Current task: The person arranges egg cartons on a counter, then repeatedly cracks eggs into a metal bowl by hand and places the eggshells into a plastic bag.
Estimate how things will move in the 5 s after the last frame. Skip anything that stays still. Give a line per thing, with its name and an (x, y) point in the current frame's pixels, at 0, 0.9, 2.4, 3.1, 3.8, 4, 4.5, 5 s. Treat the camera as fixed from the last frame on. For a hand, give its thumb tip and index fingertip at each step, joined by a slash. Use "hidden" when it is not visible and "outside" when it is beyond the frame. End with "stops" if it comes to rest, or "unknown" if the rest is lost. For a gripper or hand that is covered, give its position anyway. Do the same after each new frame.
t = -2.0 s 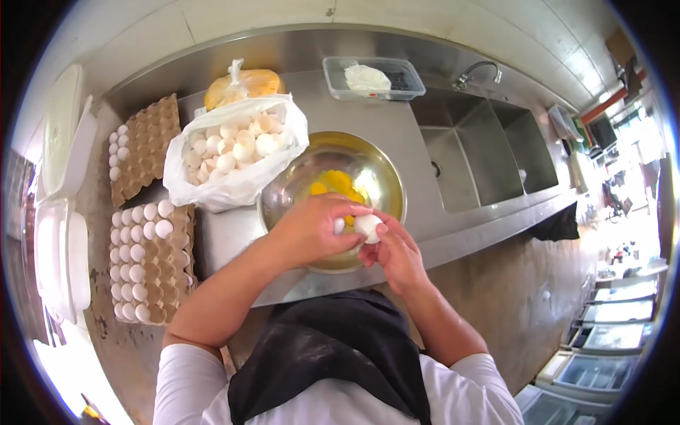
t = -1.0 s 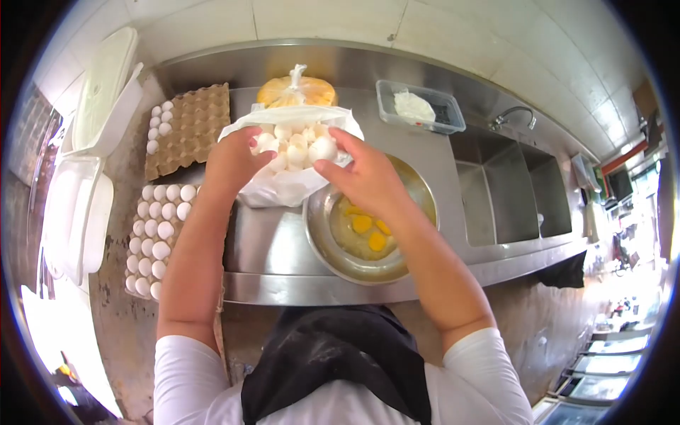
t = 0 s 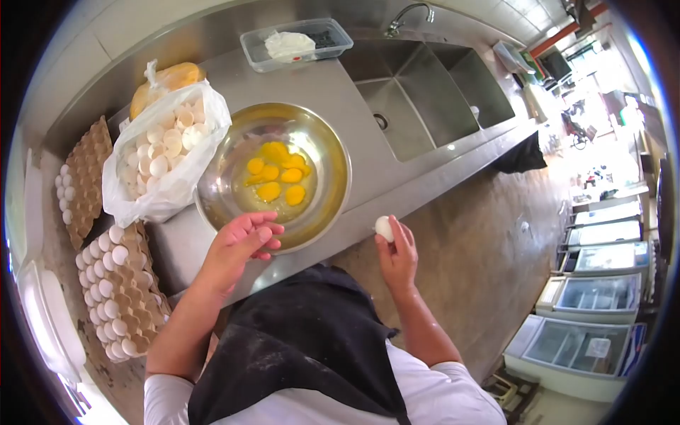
white egg: (386, 227) (310, 194) (286, 181) (238, 182) hidden hidden hidden hidden
white egg: (120, 254) (120, 254) (120, 254) (120, 254) (120, 254) (118, 258) (207, 240) (378, 228)
white egg: (109, 260) (109, 260) (109, 260) (109, 260) (109, 260) (111, 260) (105, 264) (170, 238)
left hand: (265, 227)/(273, 214) (308, 209)/(302, 181) (280, 189)/(280, 171) (229, 198)/(219, 166) (97, 289)/(89, 275) (106, 277)/(100, 257) (103, 274)/(94, 258) (144, 221)/(161, 202)
right hand: (379, 235)/(391, 216) (327, 173)/(304, 183) (299, 167)/(293, 167) (240, 166)/(234, 177) (118, 272)/(111, 257) (118, 263)/(110, 250) (194, 225)/(193, 242) (371, 235)/(382, 215)

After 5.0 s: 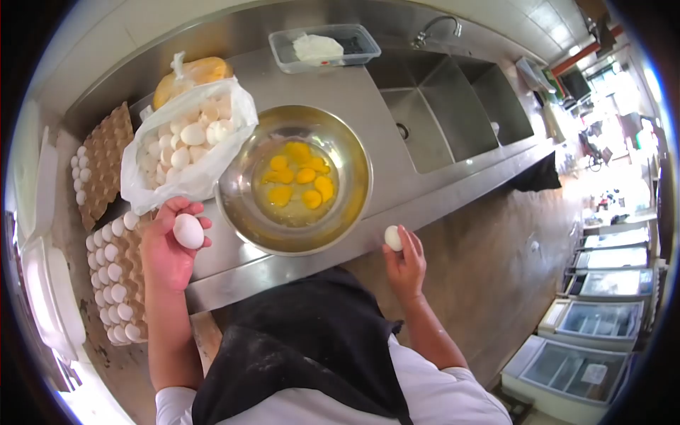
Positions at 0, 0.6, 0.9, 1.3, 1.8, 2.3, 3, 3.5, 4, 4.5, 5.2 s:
white egg: (394, 238) (356, 211) (324, 205) (317, 200) (315, 178) (336, 160) (198, 136) hidden hidden hidden hidden
white egg: (188, 231) (292, 226) (290, 212) (290, 207) (273, 191) (256, 176) (252, 216) (249, 246) (393, 250) (367, 226) (315, 193)
left hand: (164, 212)/(183, 195) (317, 235)/(317, 197) (318, 222)/(316, 187) (311, 212)/(307, 190) (304, 182)/(302, 169) (269, 165)/(272, 155) (157, 156)/(153, 143) (209, 217)/(247, 208) (287, 244)/(290, 226) (312, 245)/(312, 209) (308, 202)/(307, 178)
right hand: (386, 243)/(400, 225) (371, 205)/(357, 189) (334, 191)/(318, 189) (324, 185)/(313, 191) (318, 164)/(311, 173) (322, 163)/(334, 148) (191, 136)/(205, 128) (251, 266)/(234, 232) (388, 255)/(400, 237) (384, 224)/(372, 210) (328, 173)/(310, 187)

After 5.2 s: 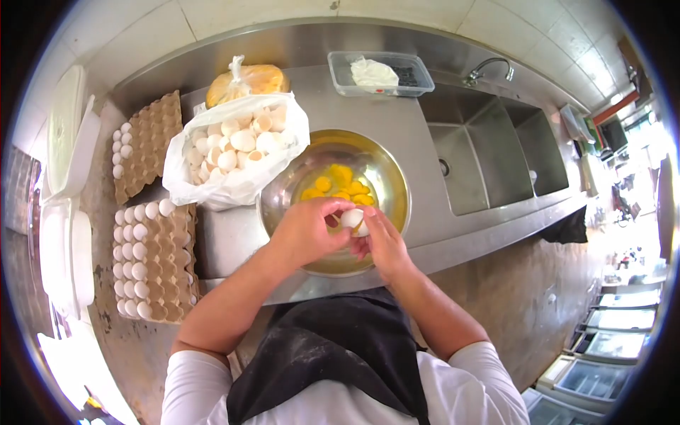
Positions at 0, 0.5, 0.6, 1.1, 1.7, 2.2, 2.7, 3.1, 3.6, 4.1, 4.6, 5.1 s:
white egg: (354, 221) (375, 203) (343, 201) (217, 159) hidden hidden hidden hidden hidden hidden hidden hidden
left hand: (348, 230)/(350, 207) (250, 188)/(242, 167) (221, 174)/(209, 159) (165, 240)/(150, 221) (143, 295)/(132, 283) (136, 291)/(125, 277) (128, 298)/(116, 286) (130, 299)/(118, 287) (141, 321)/(129, 308) (145, 323)/(134, 310) (142, 328)/(131, 315) (143, 321)/(133, 309)
right hand: (370, 206)/(350, 214) (368, 203)/(373, 195) (337, 200)/(342, 191) (212, 178)/(211, 142) (147, 240)/(139, 218) (154, 232)/(150, 218) (163, 236)/(157, 219) (165, 251)/(160, 232) (144, 286)/(137, 264) (149, 291)/(141, 272) (142, 279)/(133, 262) (145, 252)/(138, 234)

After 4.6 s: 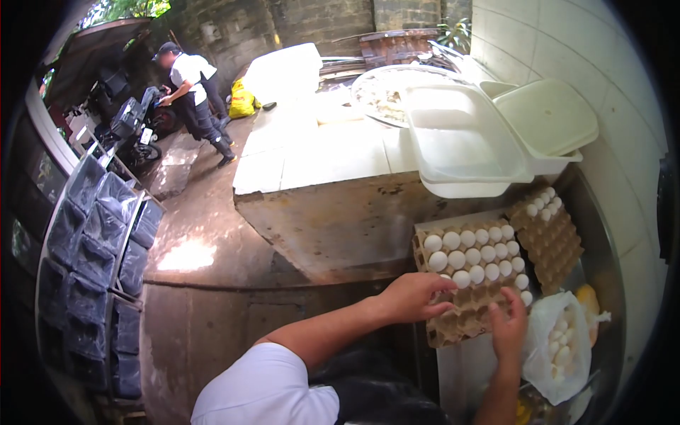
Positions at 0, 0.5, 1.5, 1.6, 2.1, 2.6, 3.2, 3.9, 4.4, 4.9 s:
left hand: (447, 305)/(454, 284) (454, 306)/(460, 287) (407, 324)/(413, 299) (379, 352)/(384, 325) (340, 405)/(347, 378) (308, 396)/(308, 373) (300, 370)/(303, 350) (270, 359)/(274, 341) (214, 386)/(223, 372) (186, 368)/(197, 360)
right hand: (493, 306)/(503, 291) (509, 304)/(520, 290) (427, 393)/(441, 364) (404, 411)/(416, 388) outside/(402, 423) outside/(367, 413) (370, 395)/(382, 382) (306, 400)/(321, 388) outside (192, 410)/(204, 409)

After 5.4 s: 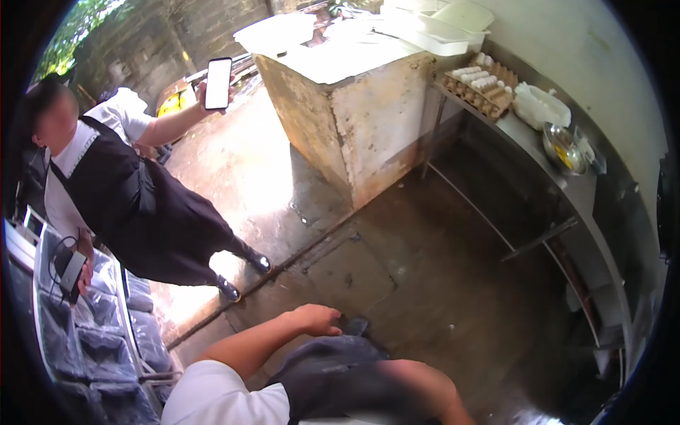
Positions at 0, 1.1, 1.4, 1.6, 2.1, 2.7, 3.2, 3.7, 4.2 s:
left hand: (339, 332)/(336, 314) (308, 299)/(311, 286) (307, 296)/(308, 283) unknown
right hand: (393, 365)/(389, 358) (336, 304)/(346, 295) (331, 299)/(340, 290) (328, 296)/(337, 286) (330, 299)/(339, 290) (251, 161)/(260, 130) (366, 300)/(374, 297) (406, 366)/(405, 370) (414, 363)/(414, 365)

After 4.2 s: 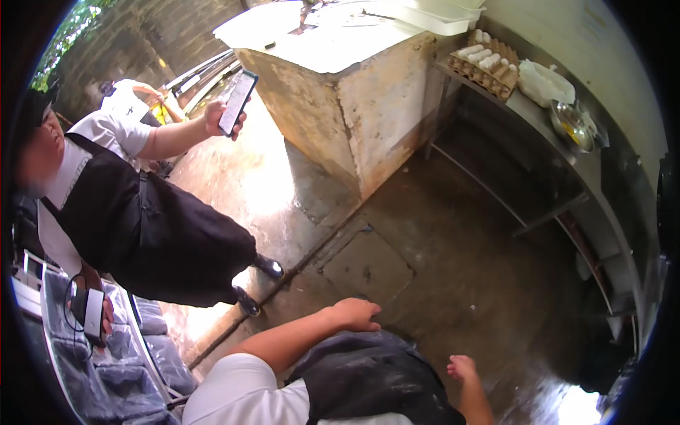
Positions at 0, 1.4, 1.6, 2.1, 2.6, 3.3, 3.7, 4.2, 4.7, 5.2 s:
left hand: (377, 328)/(376, 309) (388, 333)/(387, 314) (392, 336)/(391, 317) (389, 335)/(388, 315) (362, 363)/(359, 343) (288, 392)/(294, 375) (262, 411)/(270, 395) (231, 357)/(240, 343) (214, 354)/(224, 344) (211, 359)/(222, 348)
right hand: (451, 354)/(450, 356) (454, 359)/(453, 360) (456, 361)/(454, 363) (457, 355)/(456, 356) (461, 367)/(458, 368) outside outside outside (271, 418)/(277, 418) outside

